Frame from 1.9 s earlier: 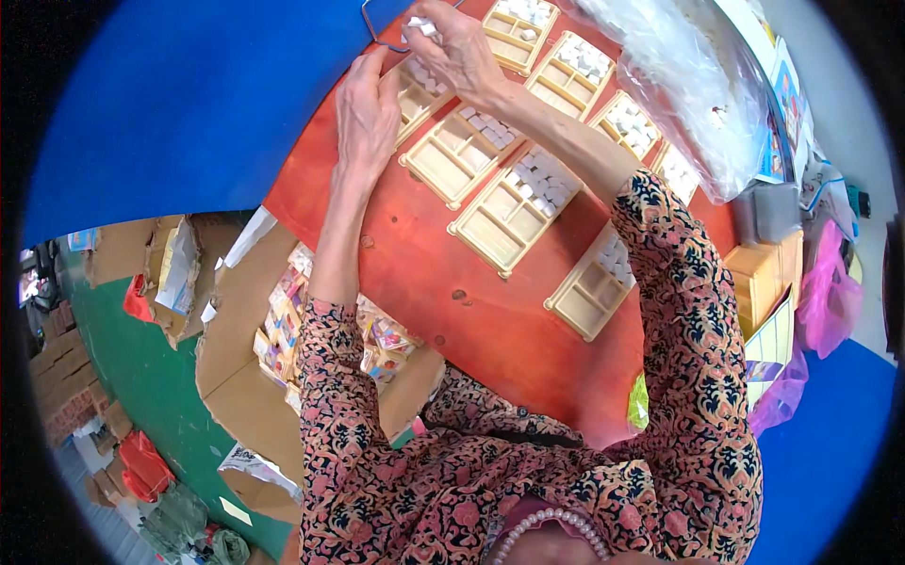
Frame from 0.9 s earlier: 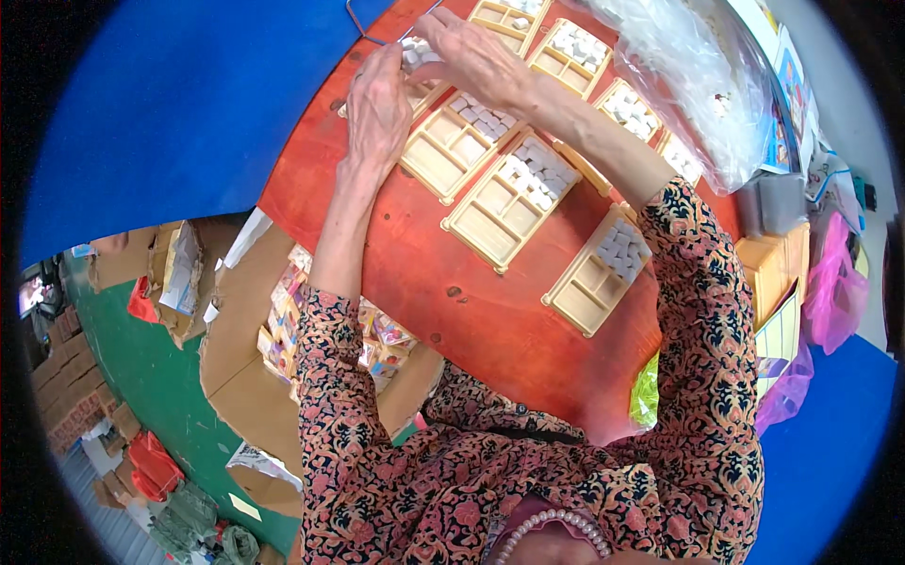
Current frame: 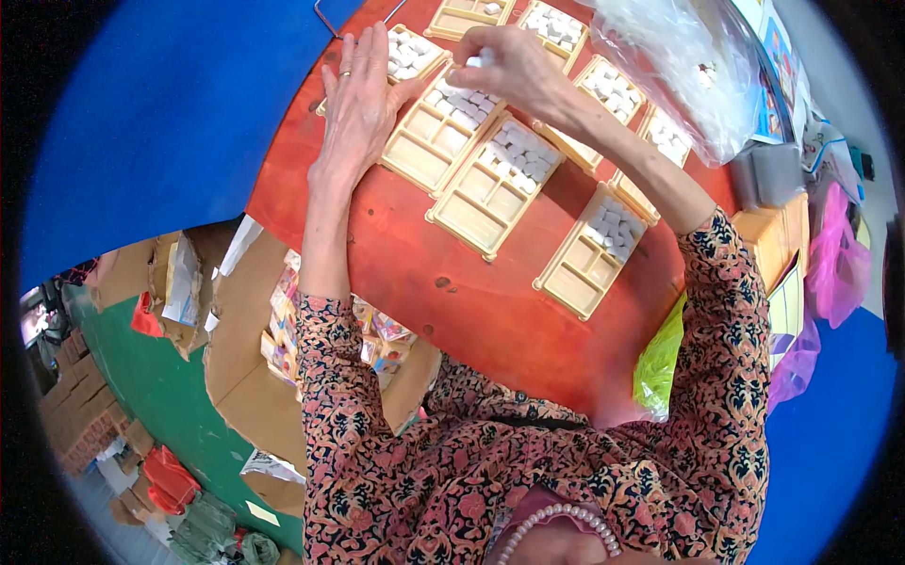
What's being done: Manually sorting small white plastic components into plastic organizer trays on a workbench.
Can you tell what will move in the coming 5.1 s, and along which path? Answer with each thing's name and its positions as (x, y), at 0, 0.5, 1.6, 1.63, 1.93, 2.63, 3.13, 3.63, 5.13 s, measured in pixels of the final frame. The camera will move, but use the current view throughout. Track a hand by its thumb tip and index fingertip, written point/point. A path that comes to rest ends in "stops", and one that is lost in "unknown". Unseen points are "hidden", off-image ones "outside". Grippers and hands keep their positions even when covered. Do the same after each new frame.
handful of small white plastic pieces: (481, 59) (494, 60) (522, 32) (519, 32) (505, 37) hidden hidden hidden hidden
left hand: (418, 83)/(383, 31) (436, 95)/(430, 59) unknown
right hand: (449, 77)/(462, 61) (466, 78)/(480, 63) (476, 37)/(495, 52) (475, 36)/(494, 52) (470, 41)/(484, 49) (463, 54)/(472, 51) (455, 44)/(453, 36) (399, 29)/(407, 17) (430, 36)/(433, 34)

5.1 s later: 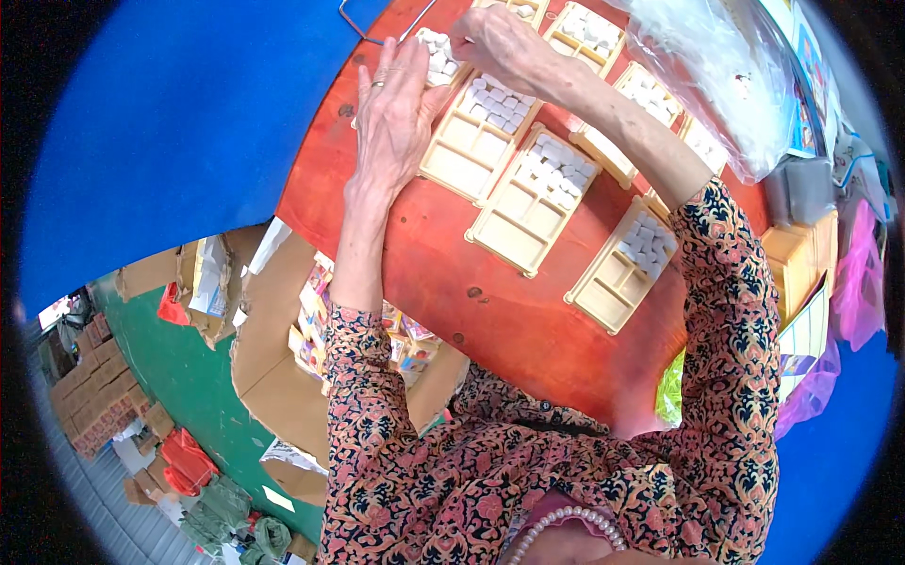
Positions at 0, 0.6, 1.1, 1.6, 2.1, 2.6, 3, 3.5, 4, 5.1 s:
handful of small white plastic pieces: hidden hidden hidden hidden (600, 62) (553, 65) hidden hidden hidden hidden
left hand: (452, 89)/(428, 49) (470, 98)/(442, 49) (470, 78)/(451, 34) (480, 88)/(463, 41) (360, 60)/(344, 35) (417, 83)/(407, 58) (429, 89)/(417, 53) (451, 70)/(438, 45) (455, 58)/(443, 34) (434, 66)/(428, 52)
right hand: (463, 48)/(466, 45) (457, 38)/(461, 23) (452, 38)/(451, 34) (466, 50)/(470, 46) (554, 17)/(546, 29) (504, 38)/(505, 50) (425, 49)/(422, 43) (440, 45)/(445, 38) (760, 17)/(735, 15) (595, 20)/(604, 15)

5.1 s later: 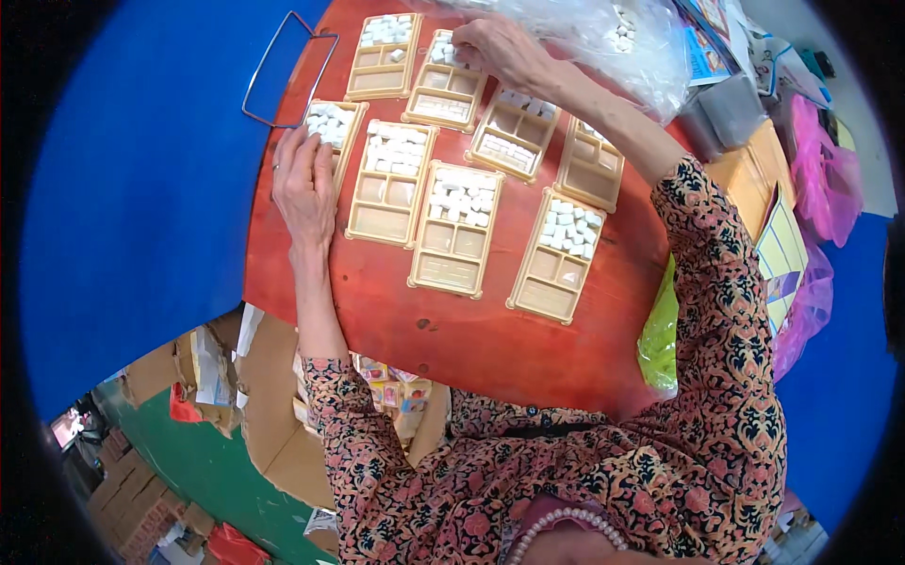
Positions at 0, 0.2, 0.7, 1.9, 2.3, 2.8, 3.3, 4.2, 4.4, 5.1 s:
left hand: (324, 148)/(317, 136) (305, 156)/(299, 143) (300, 164)/(296, 151) (340, 142)/(314, 111) (338, 139)/(313, 111) (338, 142)/(314, 114) (386, 39)/(390, 31) (387, 26)/(378, 23) (399, 21)/(390, 18) (568, 47)/(564, 38)
right hand: (452, 49)/(459, 41) (437, 45)/(437, 37) (295, 133)/(298, 124) (328, 117)/(332, 116) (328, 110)/(321, 99) (487, 40)/(486, 36) (487, 54)/(492, 52) (510, 46)/(509, 46) (532, 8)/(523, 6) (594, 13)/(583, 12)

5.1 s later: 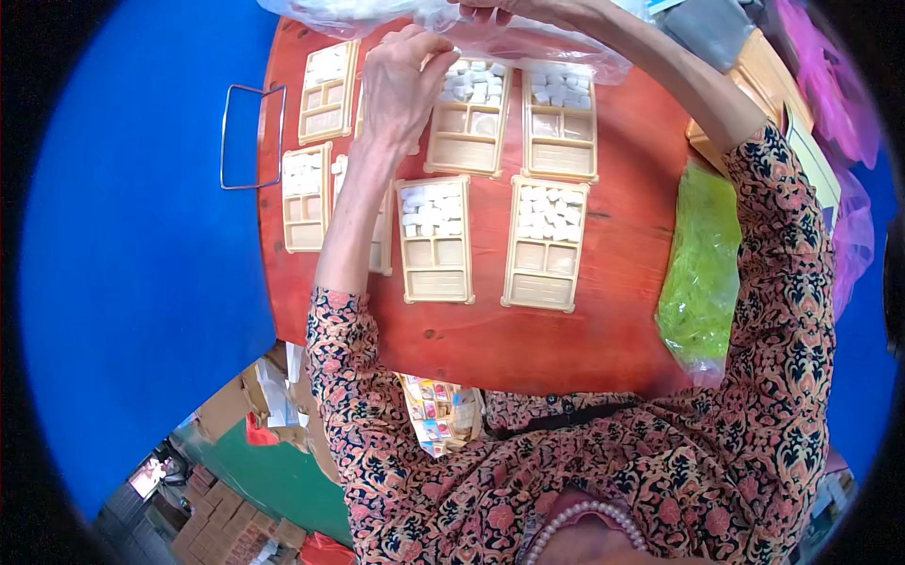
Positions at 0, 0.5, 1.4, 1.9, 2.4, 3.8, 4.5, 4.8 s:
left hand: (453, 56)/(446, 48) (492, 57)/(492, 47) (528, 90)/(504, 59) (528, 102)/(510, 54) (539, 133)/(520, 69) (394, 233)/(341, 198) (389, 248)/(351, 212) (351, 253)/(332, 225)
right hand: (465, 4)/(459, 6) (515, 24)/(507, 20) (535, 12)/(528, 7) (538, 6)/(531, 8) (526, 15)/(520, 12) (571, 311)/(550, 255) (565, 308)/(539, 255) (446, 260)/(421, 225)

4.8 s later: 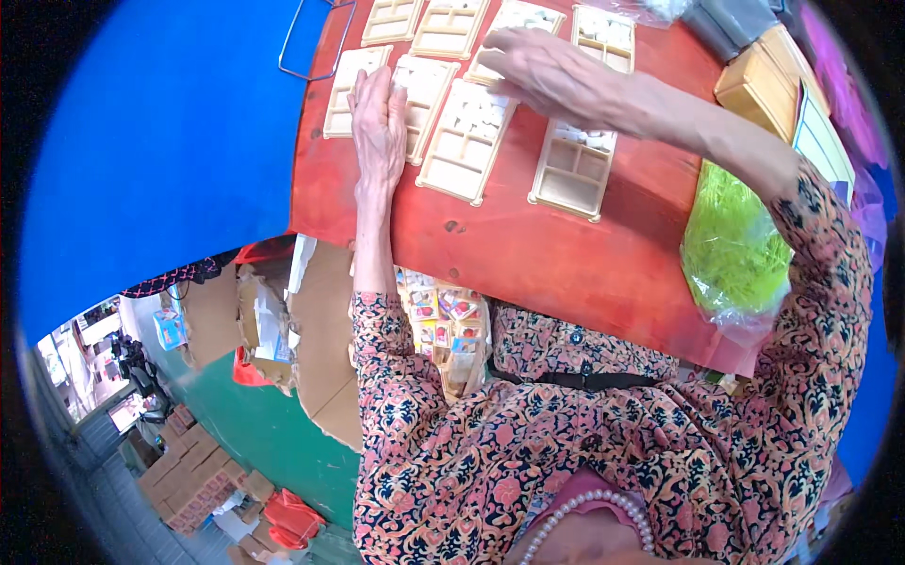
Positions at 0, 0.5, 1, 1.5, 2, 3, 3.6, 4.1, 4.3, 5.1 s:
left hand: (404, 91)/(392, 68) (410, 98)/(399, 79) (440, 90)/(429, 63) (529, 111)/(520, 75) (610, 161)/(612, 115) (429, 111)/(390, 74) (432, 96)/(396, 59) (374, 77)/(335, 54) (382, 80)/(345, 54) (383, 79)/(351, 51)
right hand: (501, 92)/(484, 59) (384, 63)/(385, 53) (752, 113)/(753, 108) (642, 113)/(641, 104) (627, 111)/(625, 102) (504, 84)/(496, 73) (427, 78)/(424, 67) (427, 73)/(423, 68) (441, 83)/(431, 77) (451, 84)/(441, 79)

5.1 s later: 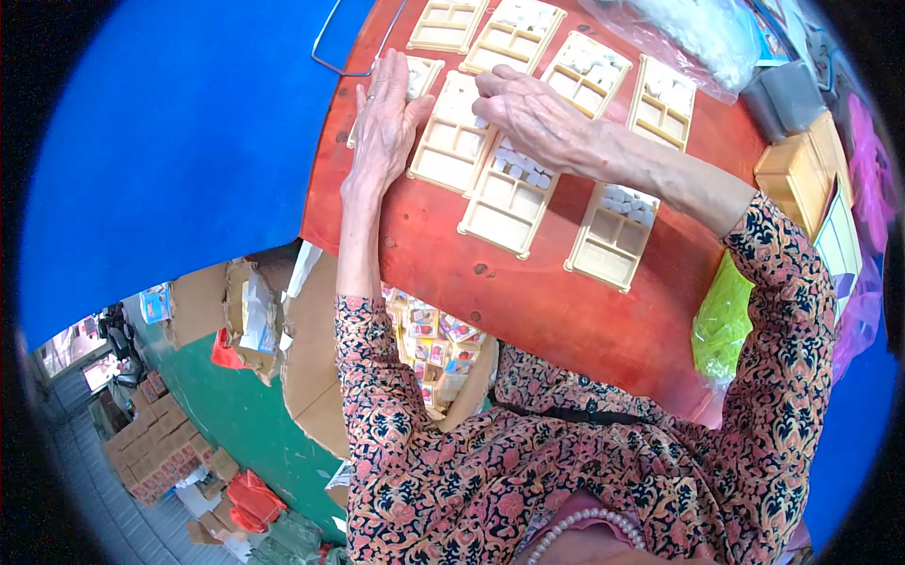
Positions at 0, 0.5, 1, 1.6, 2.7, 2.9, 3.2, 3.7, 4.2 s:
left hand: (434, 97)/(402, 56) (371, 91)/(354, 64) (419, 103)/(396, 67) (439, 87)/(415, 45) (533, 35)/outside (539, 29)/outside (512, 5)/outside outside outside
right hand: (510, 121)/(500, 114) (513, 117)/(503, 112) (513, 121)/(503, 115) (535, 113)/(537, 110) (527, 43)/outside (534, 46)/(547, 4) (532, 42)/(544, 2) (530, 43)/outside (545, 49)/(559, 6)

